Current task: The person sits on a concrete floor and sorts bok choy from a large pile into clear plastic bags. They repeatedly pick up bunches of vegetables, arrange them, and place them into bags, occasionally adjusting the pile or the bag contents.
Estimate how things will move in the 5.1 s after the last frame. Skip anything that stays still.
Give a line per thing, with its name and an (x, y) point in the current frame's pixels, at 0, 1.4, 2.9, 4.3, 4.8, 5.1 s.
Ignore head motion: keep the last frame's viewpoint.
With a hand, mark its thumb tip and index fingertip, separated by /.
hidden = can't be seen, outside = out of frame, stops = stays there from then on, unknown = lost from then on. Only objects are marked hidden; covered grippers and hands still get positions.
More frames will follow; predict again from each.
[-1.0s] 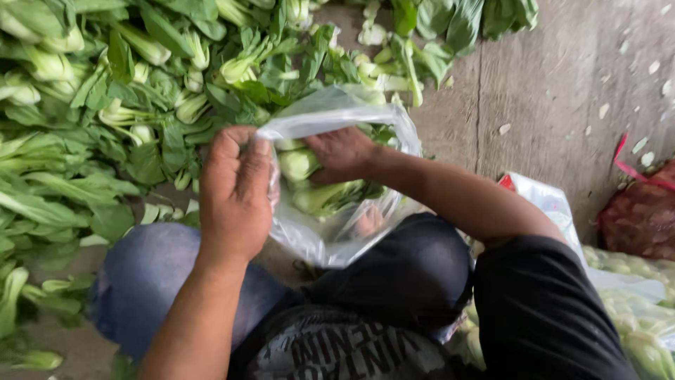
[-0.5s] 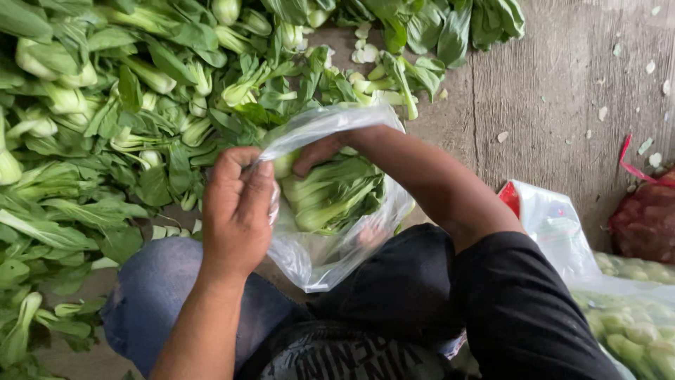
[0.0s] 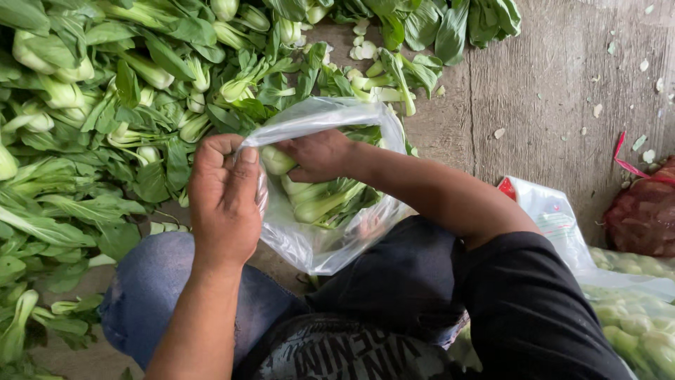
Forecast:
clear plastic bag of bok choy: (327, 185) (327, 156) (386, 117) (416, 127) stops
bunch of bok choy: (322, 185) (346, 175) hidden hidden hidden hidden
bunch of bok choy: hidden hidden (462, 229) (304, 229) (450, 246) (433, 233)
left hand: (255, 150)/(255, 149) (364, 215)/(339, 179) (427, 33)/(438, 13) (285, 227)/(286, 168) (263, 87)/(252, 85) (263, 102)/(248, 88)
right hand: (298, 178)/(269, 135) (364, 236)/(345, 217) (430, 249)/(430, 207) (299, 277)/(305, 199) (471, 296)/(484, 172) (428, 274)/(447, 169)

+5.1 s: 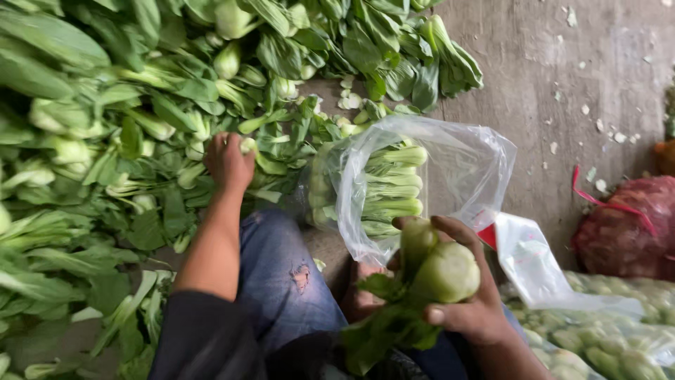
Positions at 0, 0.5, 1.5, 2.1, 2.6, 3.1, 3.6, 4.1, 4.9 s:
bunch of bok choy: (432, 274) (290, 254) (376, 229) (333, 183) (422, 215) (527, 201) (431, 173) (358, 186) (356, 204)
left hand: (255, 149)/(241, 136) (266, 263)/(257, 215) (272, 106)/(250, 109) (313, 116)/(294, 114) (339, 194)/(366, 142) (229, 69)/(209, 62) (229, 145)/(193, 113) (346, 209)/(324, 143) (348, 229)/(328, 174)
right hand: (433, 315)/(438, 214) (282, 299)/(298, 203) (395, 244)/(430, 193) (351, 218)/(380, 166) (414, 242)/(448, 192) (560, 202)/(550, 169) (401, 196)/(467, 140) (352, 215)/(405, 147) (362, 239)/(375, 165)

